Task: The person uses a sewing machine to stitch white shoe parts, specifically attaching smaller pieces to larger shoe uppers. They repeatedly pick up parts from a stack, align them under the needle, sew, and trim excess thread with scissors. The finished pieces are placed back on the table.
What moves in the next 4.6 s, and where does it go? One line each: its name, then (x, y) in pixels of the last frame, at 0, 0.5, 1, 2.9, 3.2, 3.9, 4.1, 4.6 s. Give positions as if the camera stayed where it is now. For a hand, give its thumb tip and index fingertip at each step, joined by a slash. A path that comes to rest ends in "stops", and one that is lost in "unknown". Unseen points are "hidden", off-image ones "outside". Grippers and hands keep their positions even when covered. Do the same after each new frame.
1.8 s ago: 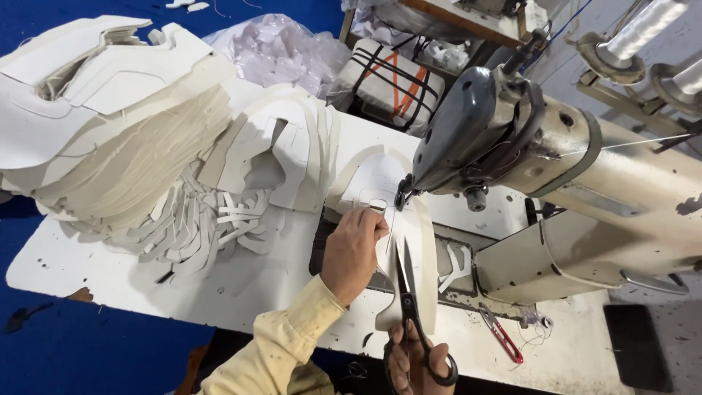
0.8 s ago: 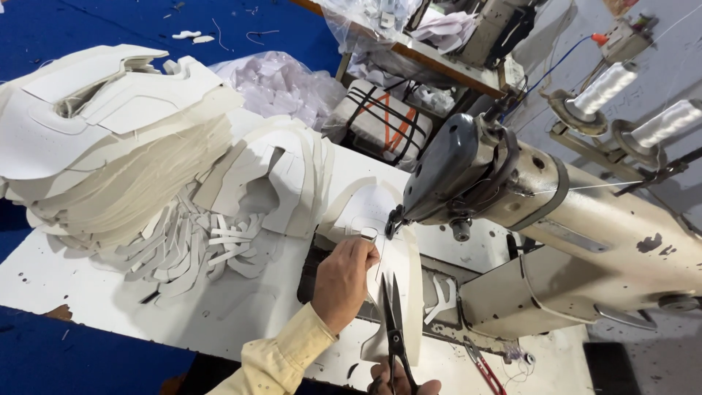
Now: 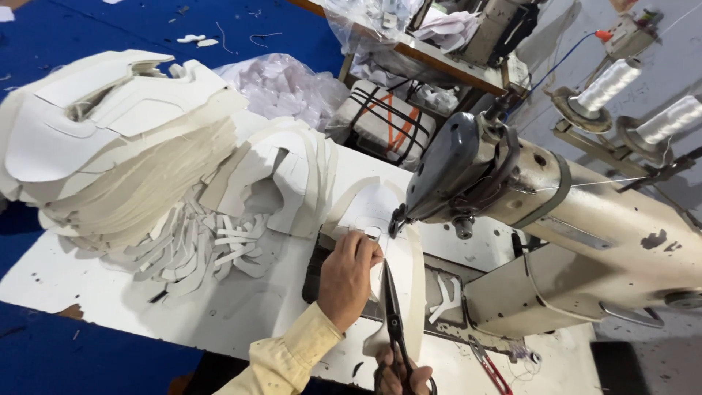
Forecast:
black-handled scissors: (395, 327) (391, 337) (400, 333) (433, 323) stops
white shoe upper: (393, 246) (389, 258) (387, 259) (394, 259) stops
left hand: (377, 255)/(373, 253) (375, 257)/(373, 256) (363, 266)/(365, 261) (336, 332)/(324, 342) (335, 334)/(323, 344) stops

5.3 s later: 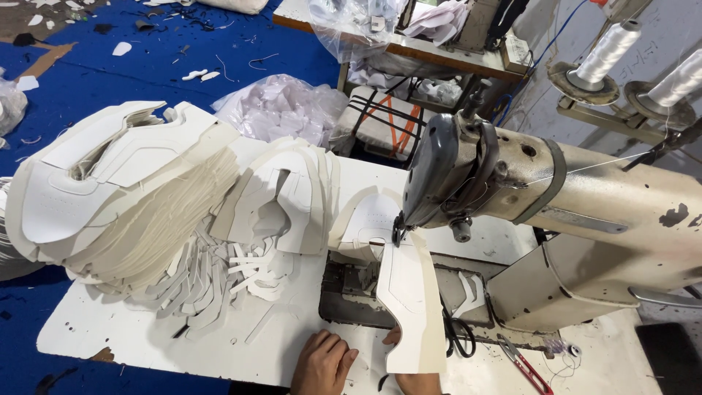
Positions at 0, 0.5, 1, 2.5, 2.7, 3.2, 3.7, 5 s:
left hand: (354, 349)/(342, 361) (331, 351)/(341, 341) (343, 352)/(334, 361) (345, 357)/(344, 362) (348, 371)/(345, 368) (353, 363)/(342, 371) (353, 359)/(342, 371) (352, 354)/(345, 363)
right hand: (398, 350)/(389, 343) (397, 349)/(393, 331) (400, 340)/(407, 318) (387, 347)/(396, 346) stops

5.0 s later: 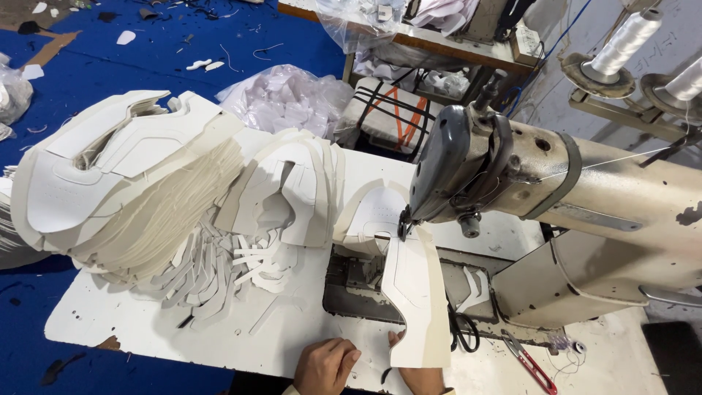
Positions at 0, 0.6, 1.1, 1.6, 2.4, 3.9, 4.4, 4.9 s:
white shoe upper: (408, 259) (408, 259) (408, 262) (402, 258) (402, 247) (385, 228) (384, 228) (378, 226)
left hand: (356, 348)/(349, 357) (355, 339)/(353, 340) (393, 263)/(388, 245) (389, 261)/(391, 243) (384, 235)/(389, 228) (366, 216)/(369, 200) (103, 141)/(31, 145) (98, 140)/(24, 135)
right hand: (390, 337)/(398, 340) (402, 333)/(409, 322) (437, 323)/(438, 286) (418, 313)/(424, 278) (414, 281)/(424, 250) (426, 243)/(426, 237) (430, 268)/(445, 245) (406, 353)/(399, 338)

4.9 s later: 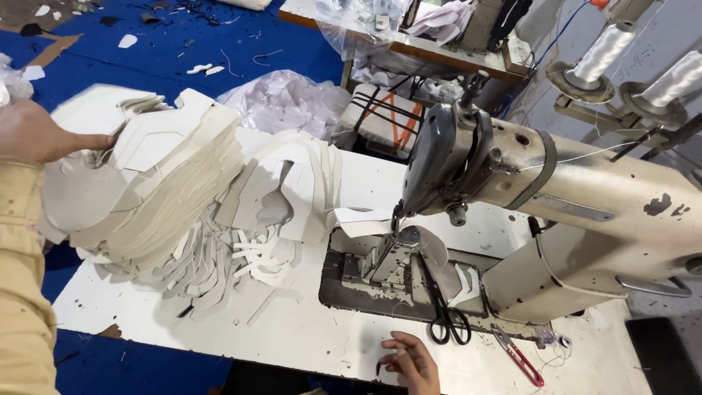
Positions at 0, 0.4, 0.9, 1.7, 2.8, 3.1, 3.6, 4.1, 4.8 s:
white shoe upper: (121, 159) (191, 251) (391, 345) (379, 334) (379, 323) (376, 324) (379, 314) stops
small curved white strip: hidden hidden hidden hidden (296, 290) (325, 307) (365, 306) (363, 304) (369, 307)
left hand: (104, 140)/(33, 134) (171, 236)/(117, 183) (340, 342)/(336, 320) (288, 284)/(280, 269) (310, 307)/(313, 306) (334, 323)/(334, 323) (369, 322)/(365, 317) (368, 319)/(363, 310) (347, 309)/(332, 289)
right hand: (402, 350)/(396, 336) (338, 354)/(325, 341) (436, 347)/(447, 327) (376, 340)/(383, 325) (382, 338)/(385, 322) (385, 336)/(385, 317) (386, 328)/(384, 305) (383, 328)/(381, 306) (373, 350)/(383, 310)

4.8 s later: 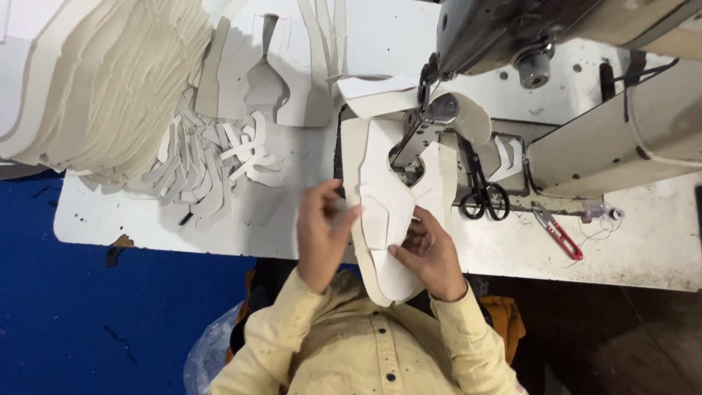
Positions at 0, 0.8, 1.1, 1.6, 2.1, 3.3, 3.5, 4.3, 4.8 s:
black-handled scissors: (477, 178) (477, 178) (477, 178) (477, 178) (477, 178) (486, 172) (486, 184) (483, 258) (396, 247)
white shoe upper: (393, 95) (393, 95) (393, 95) (393, 95) (393, 95) (393, 95) (393, 95) (393, 95) (344, 98)
white shoe upper: (395, 214) (399, 210) (408, 196) (396, 181) (391, 152) (393, 159) (411, 165) (431, 168) (431, 155)
small curved white strip: (386, 205) (394, 210) (403, 187) (409, 153) (397, 131) (412, 126) (419, 130) (427, 136) (429, 129)
left hand: (360, 211)/(340, 189) (379, 210)/(382, 196) (412, 190)/(409, 168) (420, 144)/(424, 123) (412, 118)/(433, 84) (417, 104)/(399, 81) (415, 116)/(394, 94) (412, 141)/(388, 112) (338, 67)/(351, 69)
right hand: (391, 250)/(403, 208) (397, 259)/(407, 234) (406, 225)/(400, 223) (418, 180)/(406, 181) (399, 150)/(388, 159) (488, 191)/(492, 180) (489, 206)/(509, 187) (488, 252)/(487, 232) (392, 281)/(388, 269)

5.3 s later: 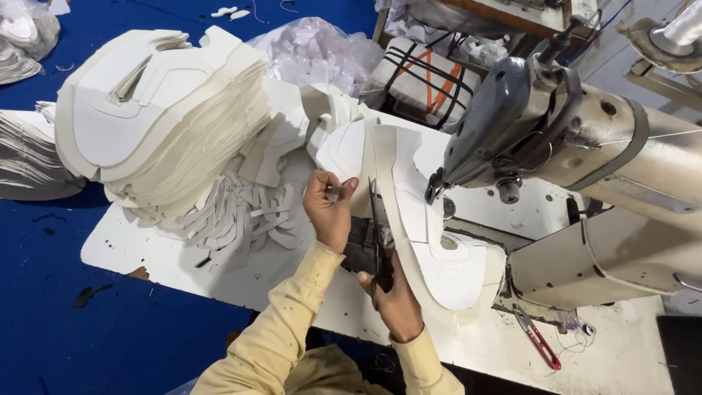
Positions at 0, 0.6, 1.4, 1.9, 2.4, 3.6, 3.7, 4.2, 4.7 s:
black-handled scissors: (378, 236) (359, 234) (429, 284) stops
white shoe upper: (342, 148) (342, 143) (328, 103) (318, 93) stops
white shoe upper: (428, 233) (428, 233) (428, 233) (442, 249) (438, 247) (437, 235) (438, 233) (438, 234) (438, 227)
small curved white strip: (430, 214) (430, 214) (430, 214) (428, 216) (425, 215) (422, 209) (424, 208) (423, 203) (421, 194)
left hand: (356, 181)/(340, 188) (356, 180)/(341, 187) (366, 141)/(348, 104) (426, 204)/(415, 173) (424, 205)/(410, 172) (421, 203)/(414, 172) (423, 203)/(414, 173) (425, 211)/(417, 184) (421, 206)/(412, 173)
right hand: (358, 272)/(378, 253) (340, 265)/(353, 251) (438, 300)/(445, 285) (471, 262)/(494, 235) (472, 255)/(495, 225) (468, 242)/(500, 216) stops

